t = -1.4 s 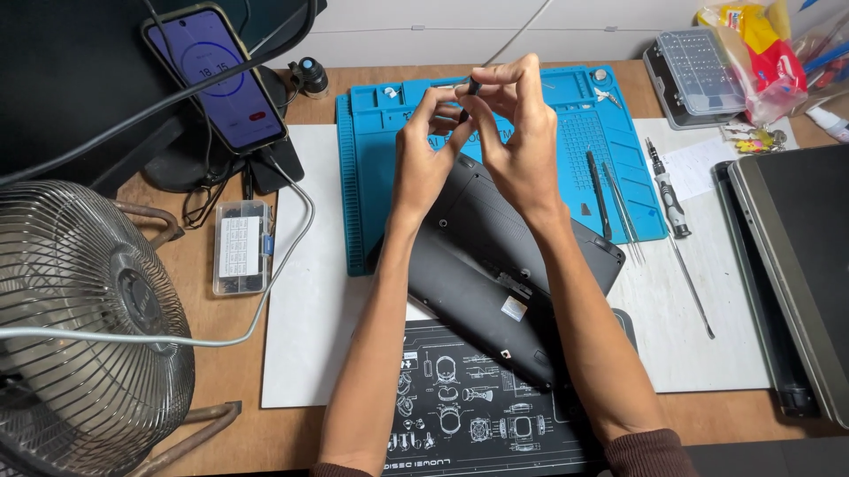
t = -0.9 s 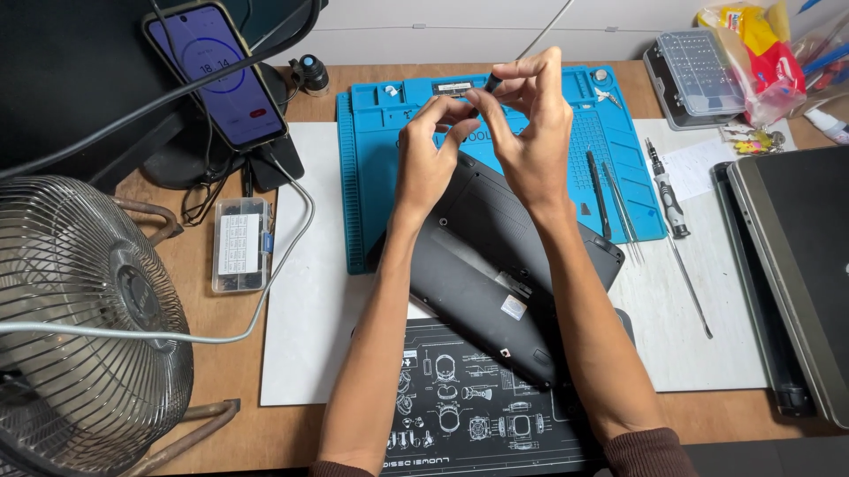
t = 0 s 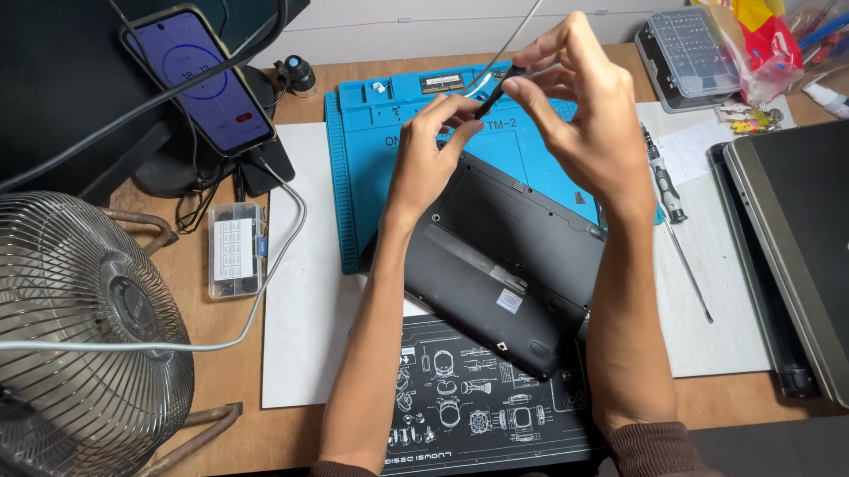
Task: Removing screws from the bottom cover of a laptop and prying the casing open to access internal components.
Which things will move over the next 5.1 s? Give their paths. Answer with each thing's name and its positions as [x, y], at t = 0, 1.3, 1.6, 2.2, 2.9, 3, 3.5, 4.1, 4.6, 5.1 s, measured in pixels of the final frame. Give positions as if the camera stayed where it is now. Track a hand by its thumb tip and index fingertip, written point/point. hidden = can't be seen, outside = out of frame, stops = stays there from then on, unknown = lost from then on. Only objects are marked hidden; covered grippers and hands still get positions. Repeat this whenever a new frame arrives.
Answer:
black precision screwdriver with blue cap: [486, 106] [662, 215] [674, 209] [519, 165] [406, 153] [403, 154] [400, 149] [398, 151] [408, 153] [435, 164]
left hand: [483, 121]/[486, 113] [645, 226]/[653, 221] [649, 231]/[662, 216] [520, 187]/[522, 177] [414, 165]/[425, 163] [410, 165]/[427, 159] [408, 169]/[416, 162] [404, 152]/[417, 150] [420, 169]/[428, 157] [448, 177]/[455, 169]
right hand: [506, 79]/[535, 69] [682, 188]/[701, 189] [689, 175]/[736, 174] [526, 134]/[553, 120] [402, 134]/[413, 117] [399, 134]/[407, 118] [386, 137]/[398, 119] [391, 140]/[397, 115] [397, 141]/[419, 120] [423, 142]/[444, 124]

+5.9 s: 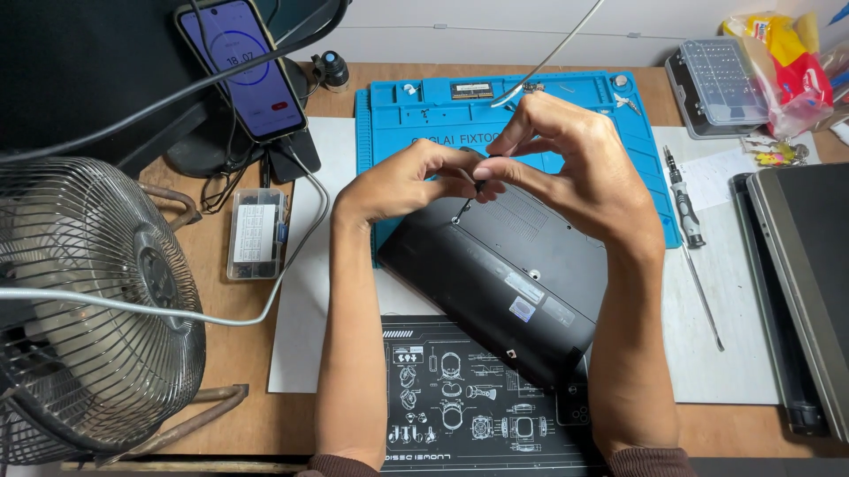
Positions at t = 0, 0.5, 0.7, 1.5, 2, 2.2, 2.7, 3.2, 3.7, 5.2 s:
left hand: [476, 187]/[502, 188] [489, 201]/[484, 192] [499, 206]/[486, 183] [490, 203]/[473, 182] [491, 198]/[479, 179] [492, 202]/[509, 167] [493, 196]/[478, 185] [486, 189]/[502, 179] [483, 192]/[466, 182] [487, 203]/[471, 191]
right hand: [476, 172]/[501, 164] [476, 175]/[478, 149] [471, 168]/[479, 159] [470, 167]/[484, 165] [465, 170]/[475, 157] [478, 163]/[470, 157] [468, 175]/[478, 144] [480, 164]/[486, 159] [468, 169]/[478, 157] [462, 175]/[479, 161]

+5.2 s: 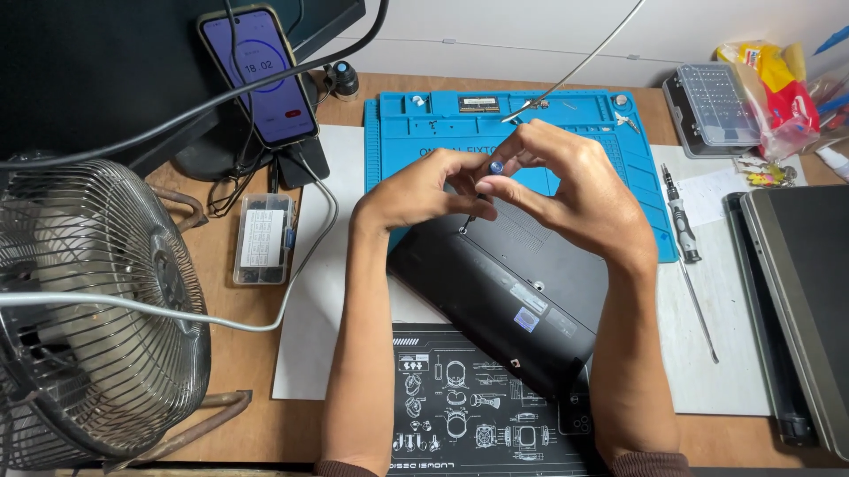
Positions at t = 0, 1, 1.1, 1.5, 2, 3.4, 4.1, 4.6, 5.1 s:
black precision screwdriver with blue cap: [484, 189] [488, 192] [482, 191] [486, 188] [502, 179] [550, 148] [546, 153] [558, 152] [547, 150]
left hand: [500, 215]/[485, 203] [496, 216]/[482, 206] [497, 218]/[486, 200] [491, 217]/[480, 206] [469, 232]/[476, 206] [484, 200]/[483, 202] [515, 206]/[515, 203] [523, 196]/[526, 197] [520, 185]/[520, 189]
right hand: [480, 188]/[496, 174] [485, 203]/[484, 186] [481, 203]/[487, 186] [487, 193]/[491, 183] [514, 173]/[521, 157] [569, 134]/[600, 119] [565, 139]/[582, 125] [573, 133]/[619, 128] [557, 134]/[598, 133]

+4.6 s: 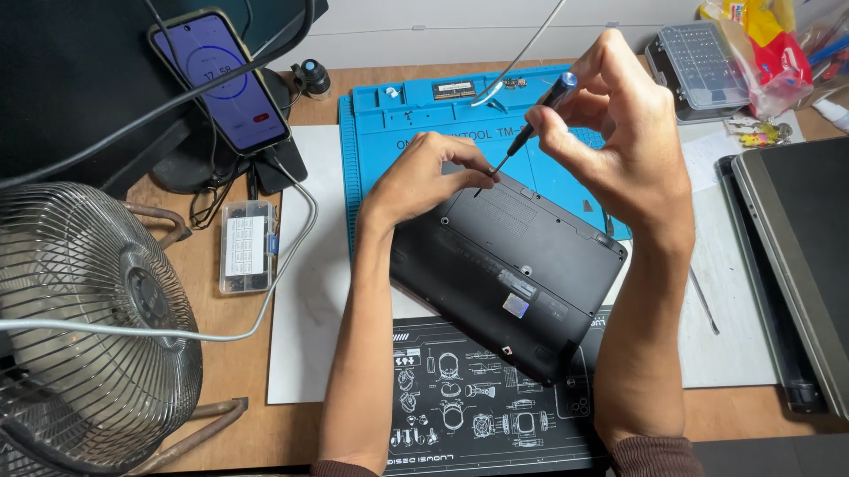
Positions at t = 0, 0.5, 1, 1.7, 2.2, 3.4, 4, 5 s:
black precision screwdriver with blue cap: [524, 134] [511, 134] [512, 143] [577, 151] [676, 206] [702, 232] [703, 226] [697, 224]
left hand: [497, 183]/[501, 183] [492, 172]/[493, 176] [508, 153]/[522, 144] [574, 162]/[573, 163] [658, 223]/[668, 209] [673, 262]/[703, 217] [675, 266]/[707, 214] [658, 259]/[690, 218]
right hand: [532, 113]/[577, 104] [515, 116]/[556, 111] [518, 124]/[546, 108] [589, 129]/[631, 97] [701, 193]/[745, 179] [720, 213]/[769, 208] [729, 210]/[764, 198] [724, 207]/[760, 190]

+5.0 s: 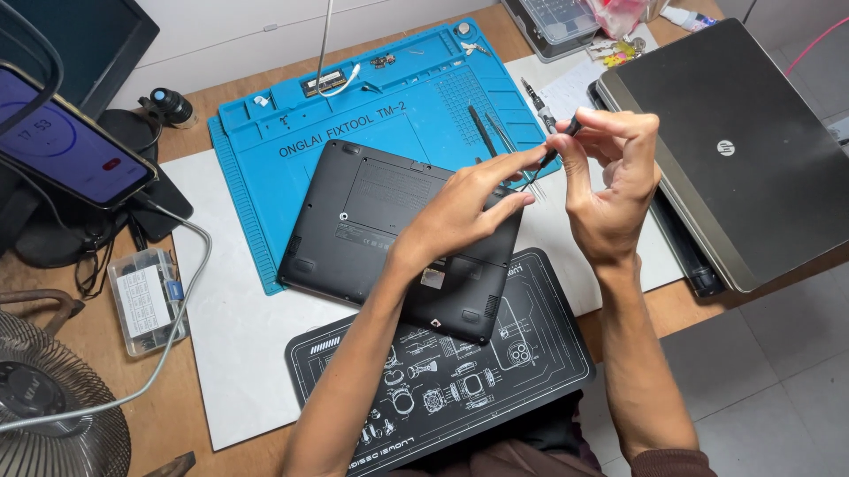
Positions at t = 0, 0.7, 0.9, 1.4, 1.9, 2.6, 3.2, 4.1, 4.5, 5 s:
black precision screwdriver with blue cap: [549, 155] [457, 130] [446, 128] [432, 115] [440, 115] [441, 118] [463, 131] [454, 117] [437, 114] [397, 148]
left hand: [532, 198]/[548, 151] [454, 150]/[463, 127] [440, 145]/[450, 124] [431, 140]/[439, 107] [437, 141]/[448, 109] [439, 144]/[445, 109] [458, 148]/[468, 125] [451, 141]/[461, 117] [432, 136]/[445, 126] [400, 176]/[397, 177]
right hand: [562, 133]/[582, 109] [468, 108]/[486, 92] [457, 110]/[468, 94] [420, 86]/[440, 62] [434, 87]/[460, 68] [436, 88]/[461, 71] [452, 98]/[481, 76] [466, 91]/[494, 72] [443, 100]/[473, 58] [400, 132]/[414, 94]

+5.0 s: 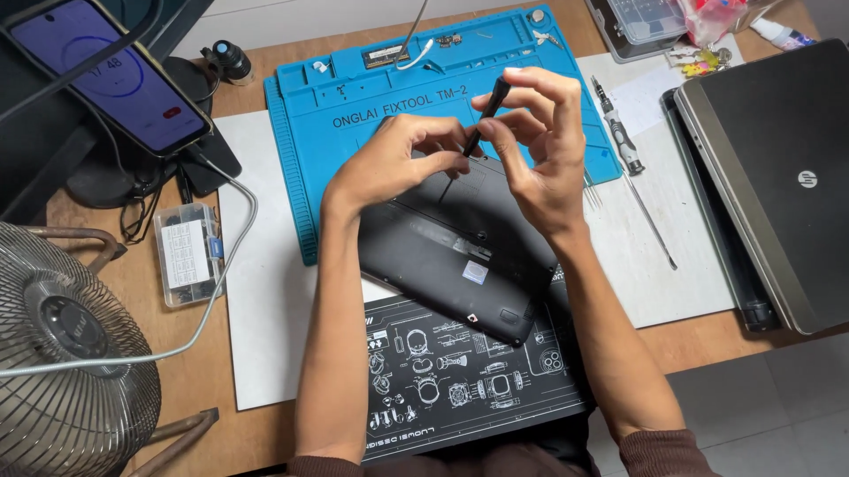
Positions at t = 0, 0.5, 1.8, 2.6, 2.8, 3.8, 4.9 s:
black precision screwdriver with blue cap: [475, 136] [449, 118] [422, 80] [418, 83] [425, 87] [385, 68] [362, 86]
left hand: [468, 165]/[465, 167] [448, 125]/[459, 123] [427, 101]/[440, 64] [432, 100]/[435, 95] [426, 108]/[432, 86] [281, 80]/[300, 66] [298, 101]/[306, 81]
right hand: [483, 121]/[511, 82] [469, 122]/[482, 92] [419, 57]/[430, 28] [419, 59]/[422, 25] [414, 56]/[441, 29] [396, 71]/[397, 61] [378, 89]/[377, 78]

